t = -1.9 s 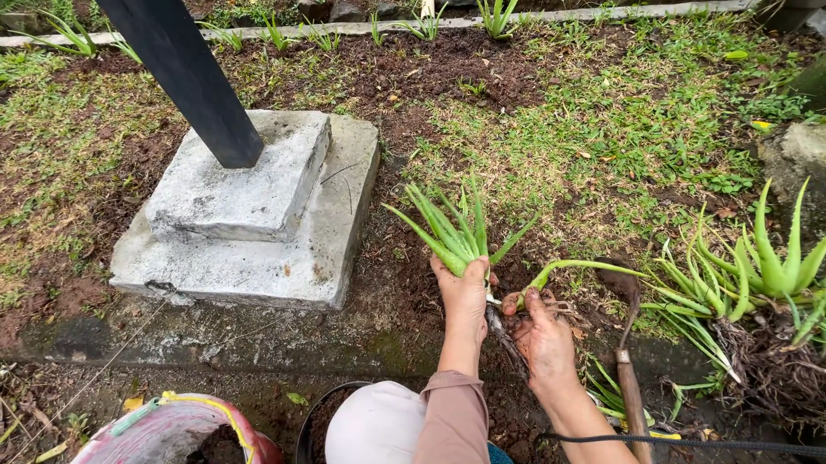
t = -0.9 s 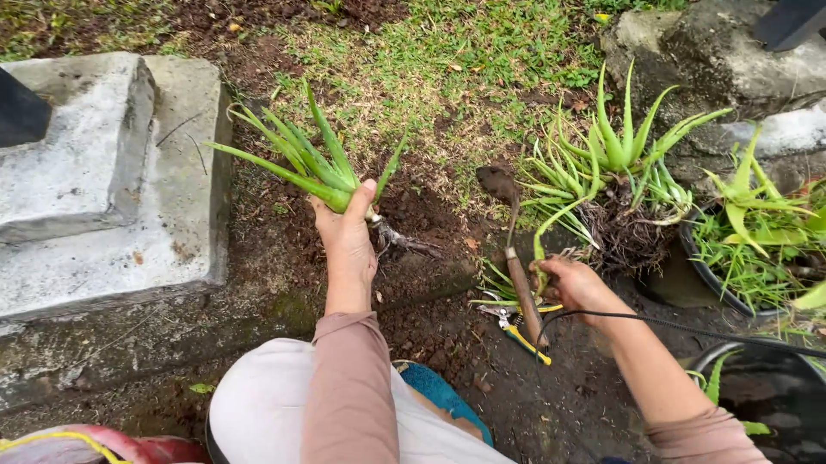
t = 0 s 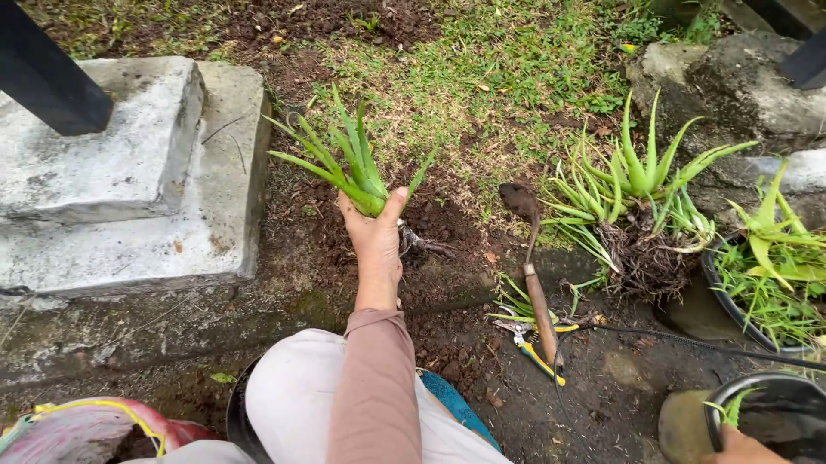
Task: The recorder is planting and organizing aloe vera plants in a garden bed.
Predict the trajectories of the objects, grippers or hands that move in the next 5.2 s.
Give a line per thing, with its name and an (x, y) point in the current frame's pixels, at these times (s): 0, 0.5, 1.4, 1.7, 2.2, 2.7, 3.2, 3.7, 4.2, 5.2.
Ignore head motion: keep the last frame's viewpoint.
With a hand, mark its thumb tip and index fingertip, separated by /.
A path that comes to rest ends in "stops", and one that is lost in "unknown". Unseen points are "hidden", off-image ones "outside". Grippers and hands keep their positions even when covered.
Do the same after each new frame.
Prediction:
aloe vera plant with bare root: (363, 189) (363, 187) (368, 188) (375, 187) (386, 184) (392, 182) (378, 186) (395, 175) (421, 171) (429, 175)
black plastic bucket: (756, 401) (742, 381) (515, 198) (526, 204) (526, 204) (526, 204) (544, 209) (559, 203) stops
long straight aloe leaf: hidden hidden hidden hidden hidden hidden hidden hidden (423, 156) (479, 139)
left hand: (403, 192)/(360, 173) (403, 192)/(359, 175) (405, 190)/(357, 176) (412, 188)/(366, 171) (424, 188)/(384, 168) (427, 189)/(374, 168) (393, 189)/(374, 172) (421, 182)/(378, 158) (396, 181)/(385, 171) (424, 189)/(413, 171)

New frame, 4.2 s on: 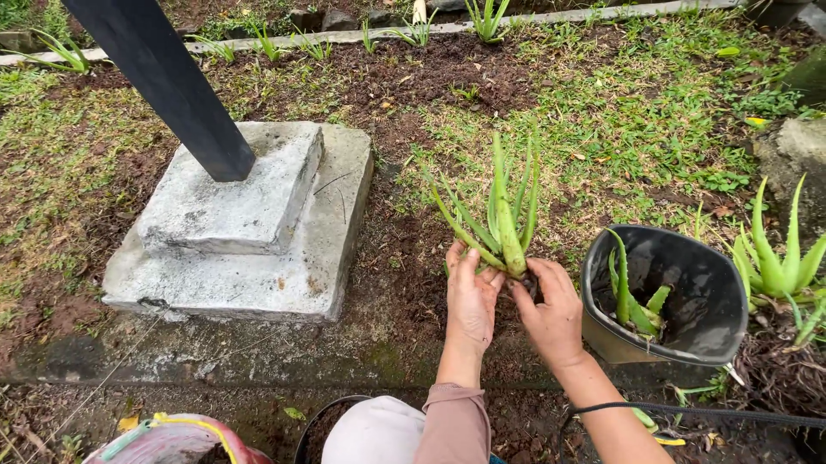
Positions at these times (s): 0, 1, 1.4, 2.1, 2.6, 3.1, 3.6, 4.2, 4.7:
aloe vera plant with bare root: (503, 242) (511, 246) (501, 247) (502, 254) (492, 252) (459, 232) (489, 240) (477, 242) (486, 250)
long straight aloe leaf: (507, 229) (568, 218) (606, 264) (624, 281) (626, 313) (733, 321) (643, 281) (619, 284) (619, 284)
left hand: (478, 251)/(467, 237) (505, 261)/(495, 240) (503, 256)/(490, 244) (523, 258)/(483, 232) (512, 248)/(489, 239) (475, 224)/(469, 218) (509, 248)/(492, 228) (495, 245)/(472, 230) (504, 269)/(455, 228)
right hand: (516, 286)/(528, 261) (520, 266)/(526, 262) (530, 273)/(534, 264) (528, 282)/(540, 277) (542, 305)/(555, 298) (625, 332)/(633, 326) (640, 294)/(647, 283) (524, 289)/(523, 275) (529, 293)/(522, 277)

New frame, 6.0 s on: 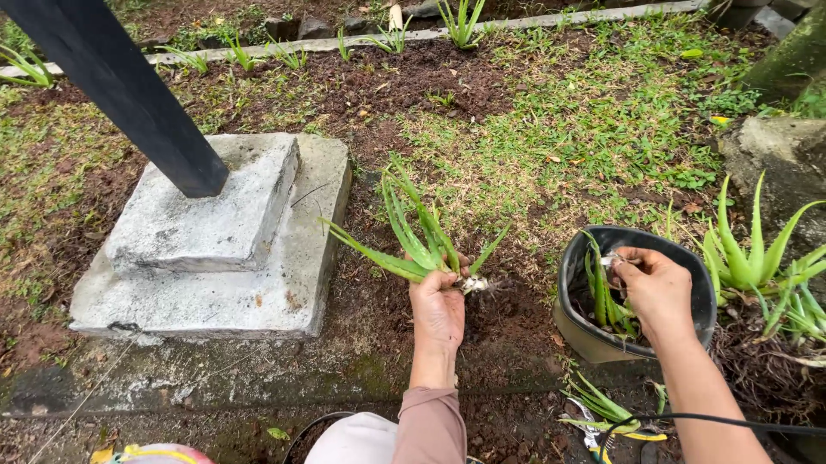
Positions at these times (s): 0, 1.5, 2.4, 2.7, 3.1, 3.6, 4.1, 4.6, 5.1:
aloe vera plant with bare root: (431, 258) (458, 261) (478, 265) (495, 257) (457, 275) (473, 272) (467, 266) stops
left hand: (451, 276)/(430, 238) (477, 277)/(445, 230) (489, 287)/(464, 239) (514, 271)/(453, 241) (493, 270)/(462, 259) (504, 276)/(470, 260) stops
right hand: (622, 263)/(620, 259) (542, 280)/(549, 276) (508, 305)/(505, 303) (520, 289)/(525, 287) (513, 287)/(520, 274) (517, 274)/(522, 269) (649, 293)/(640, 279) (503, 294)/(510, 275) (507, 289)/(510, 280)

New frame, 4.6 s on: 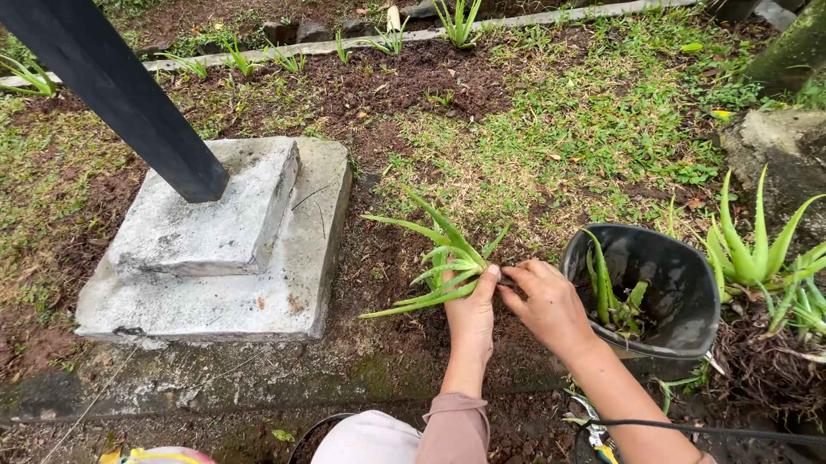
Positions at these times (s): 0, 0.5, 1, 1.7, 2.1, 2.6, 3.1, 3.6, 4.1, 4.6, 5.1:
aloe vera plant with bare root: (462, 263) (465, 268) (461, 267) (474, 264) (475, 265) (447, 265) (433, 274) (446, 267) (449, 255) (460, 233) (431, 233)
slender tapered aloe leaf: hidden hidden hidden hidden hidden (442, 211) (401, 264) (431, 211) (442, 207) (458, 201) (420, 205)
left hand: (494, 269)/(465, 251) (498, 270)/(466, 252) (494, 268)/(469, 260) (499, 273)/(470, 249) (496, 273)/(473, 248) (491, 269)/(475, 256) (495, 274)/(490, 263) (495, 271)/(486, 275) (498, 268)/(481, 266) (508, 280)/(476, 253) (491, 273)/(449, 251)
right hand: (503, 290)/(509, 270) (507, 285)/(509, 276) (501, 296)/(504, 277) (504, 278)/(510, 273) (508, 268)/(512, 265) (517, 294)/(509, 278) (538, 290)/(528, 278) (509, 296)/(512, 283) (524, 309)/(522, 291) (537, 298)/(528, 282) (519, 294)/(507, 288)

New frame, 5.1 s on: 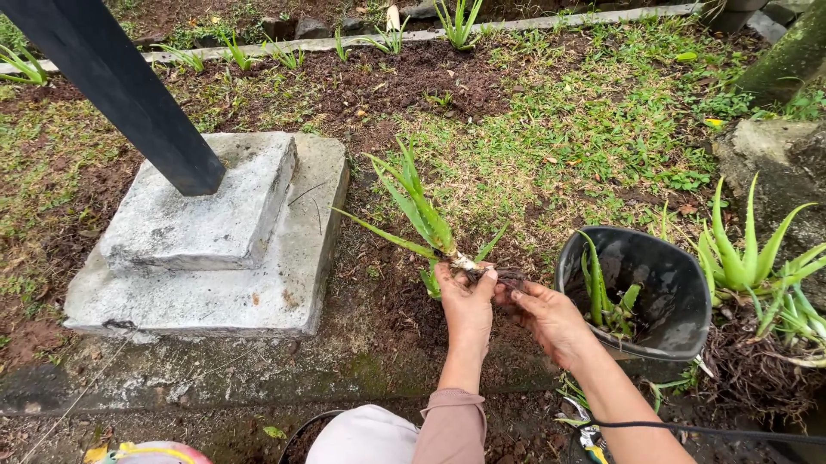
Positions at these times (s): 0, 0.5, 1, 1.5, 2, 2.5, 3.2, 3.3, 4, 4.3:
aloe vera plant with bare root: (432, 232) (438, 224) (479, 227) (507, 219) (509, 224) (509, 230) (521, 240) (522, 239) (537, 227) (460, 226)
slender tapered aloe leaf: (422, 204) (435, 194) (441, 208) (505, 185) (511, 181) (491, 198) (506, 207) (508, 204) (523, 185) (481, 164)
left hand: (492, 273)/(449, 251) (491, 273)/(460, 246) (510, 276)/(497, 264) (510, 287)/(500, 257) (505, 288)/(496, 252) (511, 281)/(504, 268) (495, 272)/(495, 281) (489, 270)/(490, 280) (504, 272)/(501, 264) (484, 264)/(487, 253)
right hand: (518, 295)/(506, 288) (571, 308)/(568, 298) (620, 296)/(622, 284) (517, 271)/(516, 266) (517, 284)/(518, 276) (637, 287)/(644, 281) (639, 304)/(633, 290) (610, 290)/(603, 276) (528, 260)/(536, 241) (510, 266)/(503, 253)

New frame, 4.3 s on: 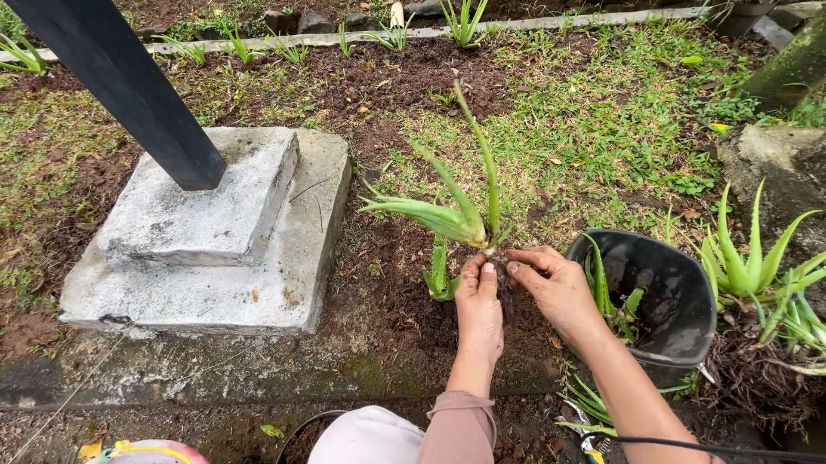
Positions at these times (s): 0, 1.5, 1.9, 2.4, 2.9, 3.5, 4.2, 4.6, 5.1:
aloe vera plant with bare root: (465, 227) (500, 230) (505, 230) (524, 245) (543, 248) (539, 269) (551, 273) (543, 269) (564, 258)
slender tapered aloe leaf: (488, 165) (555, 195) (544, 192) (491, 227) (516, 204) (458, 271) (484, 265) (458, 281) (440, 281)
left hand: (488, 266)/(492, 255) (499, 276)/(496, 254) (500, 275)/(499, 255) (509, 287)/(494, 263) (527, 288)/(516, 266) (501, 274)/(501, 264) (517, 275)/(513, 269) (512, 278)/(512, 278) (509, 277)/(512, 275)
right hand: (515, 268)/(507, 255) (514, 260)/(517, 242) (548, 276)/(550, 270) (668, 312)/(654, 290) (537, 267)/(535, 262) (533, 283)/(538, 268) (535, 289)/(540, 272) (525, 280)/(529, 277) (562, 260)/(561, 262)

